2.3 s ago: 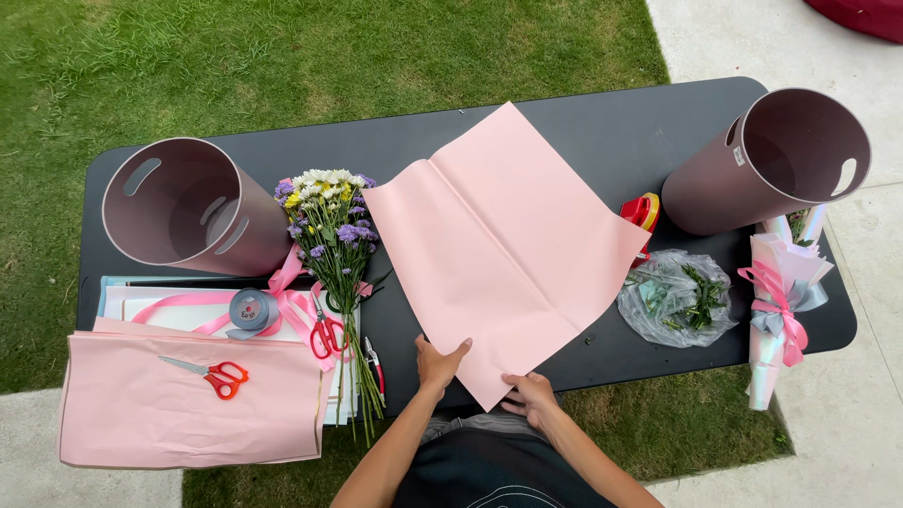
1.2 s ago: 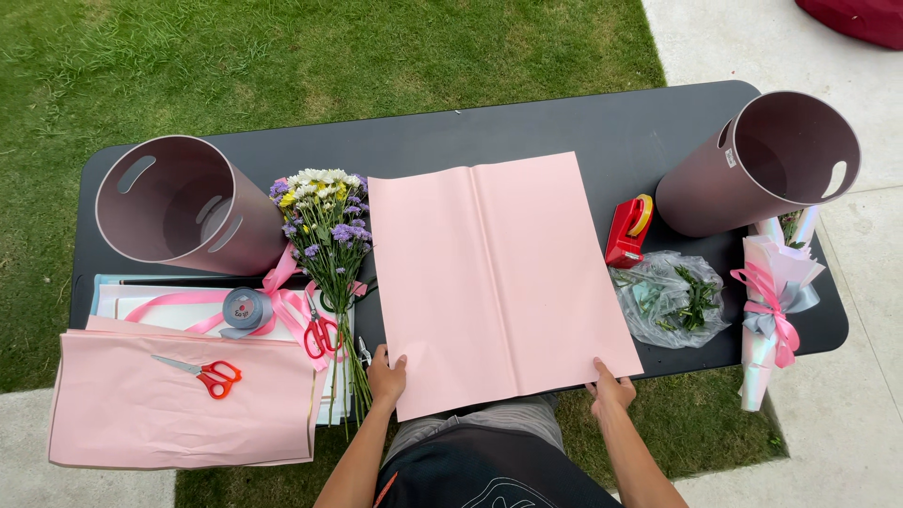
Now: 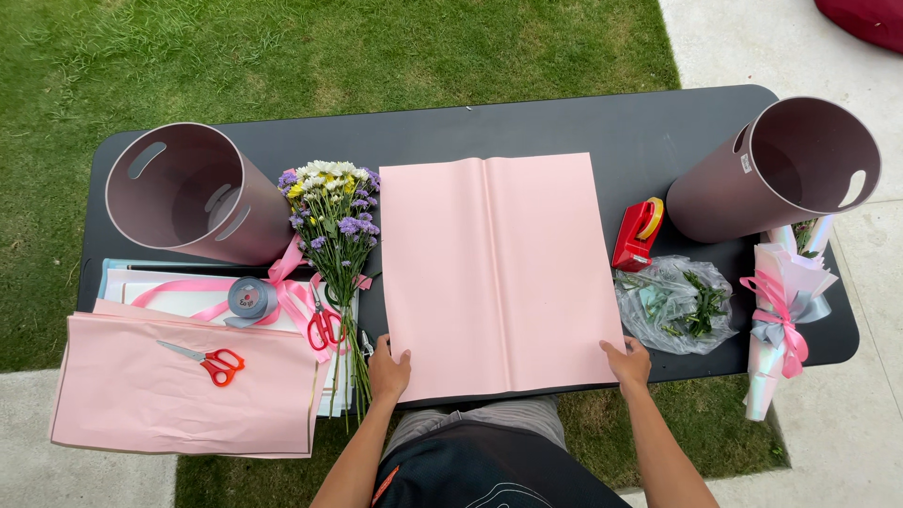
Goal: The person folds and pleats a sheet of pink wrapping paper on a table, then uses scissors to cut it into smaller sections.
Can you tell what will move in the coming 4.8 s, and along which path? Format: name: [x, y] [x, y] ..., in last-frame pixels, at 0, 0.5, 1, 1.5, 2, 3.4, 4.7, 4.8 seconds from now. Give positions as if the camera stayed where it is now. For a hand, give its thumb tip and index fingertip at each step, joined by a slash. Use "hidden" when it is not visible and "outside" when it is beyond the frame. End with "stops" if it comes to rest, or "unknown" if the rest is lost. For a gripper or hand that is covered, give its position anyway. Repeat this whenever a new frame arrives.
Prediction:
pink wrapping paper sheet with gold trim: [498, 275] [497, 268] [501, 261] [497, 265] [499, 267] [500, 257] [475, 263] [475, 262]
left hand: [407, 354]/[392, 339] [410, 317]/[395, 314] [457, 314]/[457, 313] [462, 317]/[448, 313] [440, 293]/[418, 288] [449, 259]/[407, 254] [531, 285]/[518, 291] [519, 277]/[517, 280]
right hand: [598, 342]/[616, 339] [594, 300]/[605, 295] [560, 304]/[565, 303] [547, 300]/[559, 301] [565, 285]/[584, 282] [592, 277]/[594, 272] [530, 311]/[523, 301] [534, 319]/[529, 303]

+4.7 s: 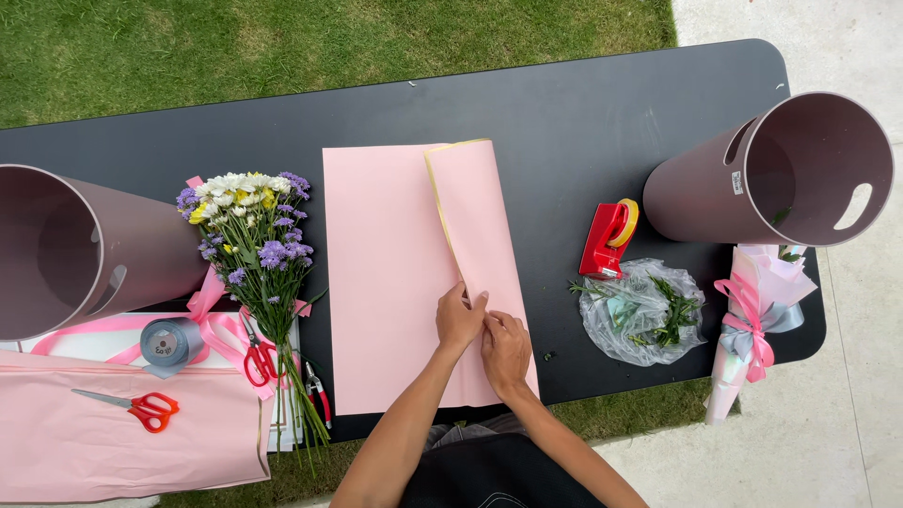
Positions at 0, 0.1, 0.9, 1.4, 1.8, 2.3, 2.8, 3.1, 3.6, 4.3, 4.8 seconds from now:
left hand: [490, 296]/[477, 302] [478, 287]/[476, 290] [469, 257]/[464, 265] [469, 263]/[464, 268] [467, 276]/[464, 260] [475, 270]/[472, 254] [469, 304]/[467, 262] [467, 299]/[465, 258] [480, 287]/[466, 259] [479, 283]/[465, 265] [403, 299]/[386, 293]
right hand: [489, 327]/[482, 316] [494, 335]/[489, 317] [507, 374]/[499, 341] [498, 373]/[494, 340] [487, 356]/[488, 332] [487, 294]/[486, 281] [483, 283]/[478, 274] [486, 282]/[485, 281] [488, 283]/[494, 282] [486, 303]/[484, 287] [475, 303]/[484, 285]

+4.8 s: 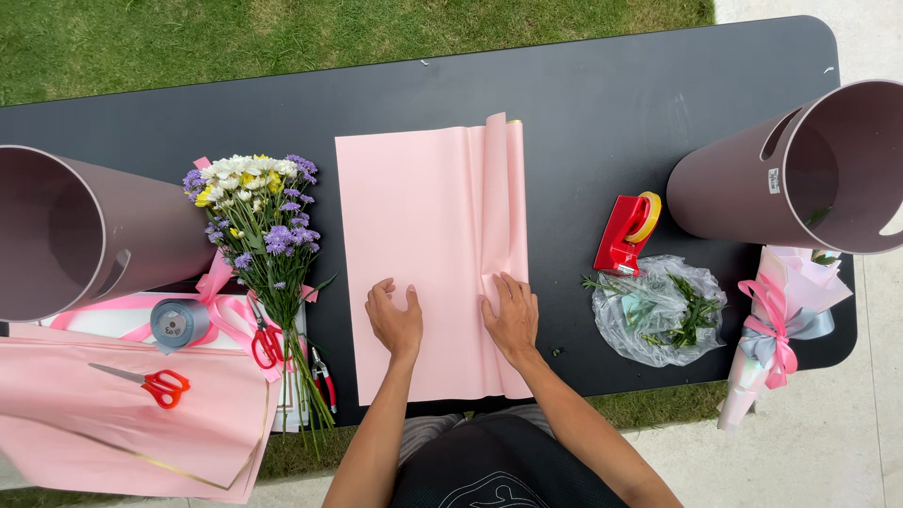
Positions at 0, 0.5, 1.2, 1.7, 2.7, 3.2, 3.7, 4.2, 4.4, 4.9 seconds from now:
pink wrapping paper sheet with gold trim: [437, 260] [438, 264] [441, 264] [474, 259] stops
left hand: [410, 290]/[393, 283] [383, 299]/[347, 289] [374, 299]/[363, 298] [446, 299]/[446, 306] [464, 282]/[459, 285] [461, 282]/[446, 271] [459, 282]/[442, 255] [463, 281]/[461, 256] [460, 275]/[442, 256] [465, 274]/[460, 268]
right hand: [484, 297]/[494, 278] [484, 299]/[490, 277] [486, 300]/[489, 276] [484, 301]/[488, 276] [477, 301]/[490, 278] [482, 301]/[490, 279] [488, 302]/[496, 279] [498, 285]/[498, 277] [501, 277]/[517, 265] [497, 275]/[501, 269]

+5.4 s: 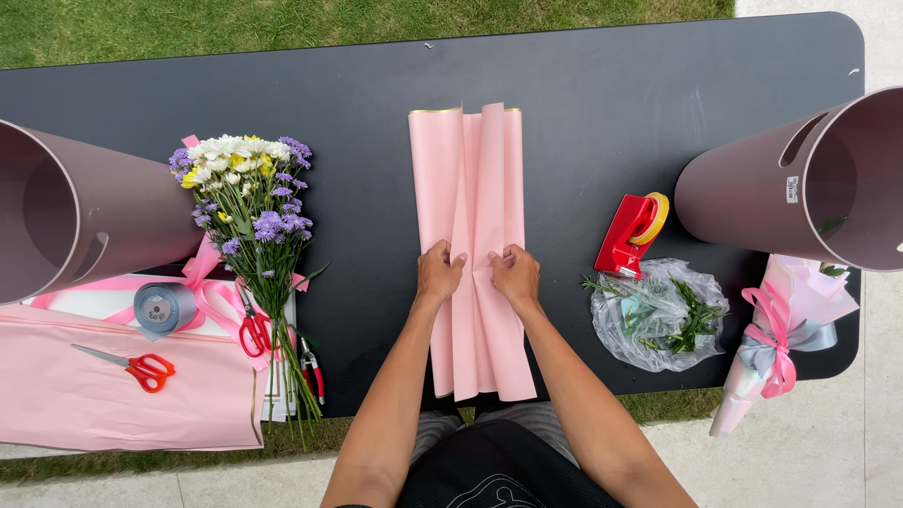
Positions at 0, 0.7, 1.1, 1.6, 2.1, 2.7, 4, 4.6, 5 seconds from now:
left hand: [461, 256]/[456, 261] [451, 266]/[446, 257] [454, 268]/[444, 251] [455, 258]/[456, 256] [474, 255]/[473, 249] [468, 247]/[472, 249] [469, 260]/[467, 268] [478, 253]/[449, 243] [486, 261]/[447, 246]
right hand: [492, 257]/[494, 260] [503, 257]/[498, 264] [505, 254]/[507, 260] [510, 251]/[508, 255] [519, 248]/[517, 251] [517, 250]/[513, 246] [509, 256]/[515, 255] [500, 266]/[503, 256] [502, 266]/[522, 252]

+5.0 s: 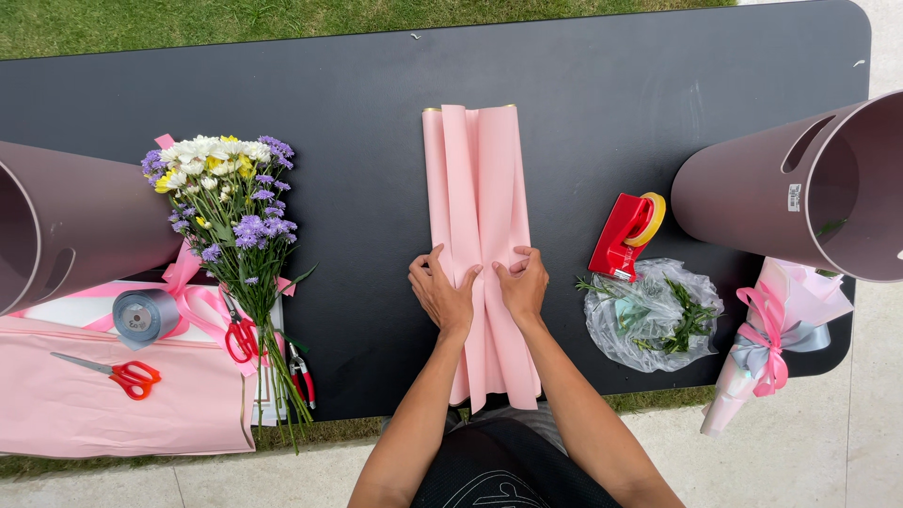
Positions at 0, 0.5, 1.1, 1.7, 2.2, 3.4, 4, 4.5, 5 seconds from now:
pink wrapping paper sheet with gold trim: [481, 254] [476, 253] [477, 254] [481, 255] [457, 246] [444, 307] [464, 303] [443, 282] [383, 288]
left hand: [480, 264]/[439, 247] [471, 264]/[465, 265] [464, 267]/[454, 269] [467, 265]/[446, 272] [444, 262]/[432, 271] [376, 333]/[331, 306] [400, 372]/[364, 348] [400, 371]/[363, 350] [407, 400]/[399, 378]
right hand: [496, 266]/[517, 251] [492, 261]/[498, 258] [505, 261]/[503, 265] [503, 259]/[511, 262] [497, 258]/[503, 260] [557, 280]/[565, 282] [590, 268]/[593, 269] [578, 275]/[580, 267] [424, 320]/[456, 290]

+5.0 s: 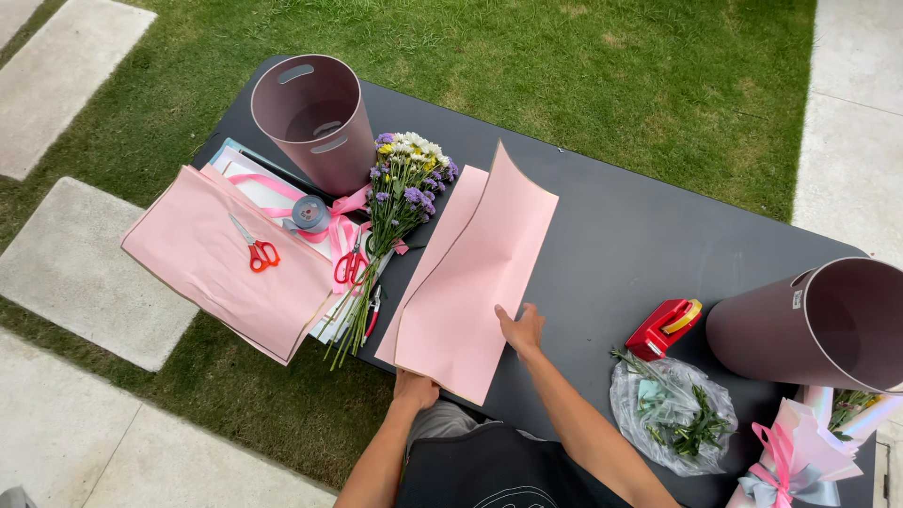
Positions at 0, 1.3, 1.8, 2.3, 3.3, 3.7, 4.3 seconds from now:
pink wrapping paper sheet with gold trim: [471, 279] [459, 234] [293, 207] [262, 249] [217, 299] [199, 309] [190, 315]
left hand: [436, 383]/[435, 369] [259, 333]/[248, 343] [224, 318]/[216, 326] [211, 291]/[213, 282] [160, 335]/[178, 338] [152, 346]/[167, 346] [149, 355]/[161, 353]
right hand: [494, 307]/[522, 306] [480, 271]/[490, 259] [282, 263]/[256, 240] [245, 311]/[225, 309] [270, 270]/[272, 257] [249, 273]/[262, 246] [267, 266]/[276, 234]

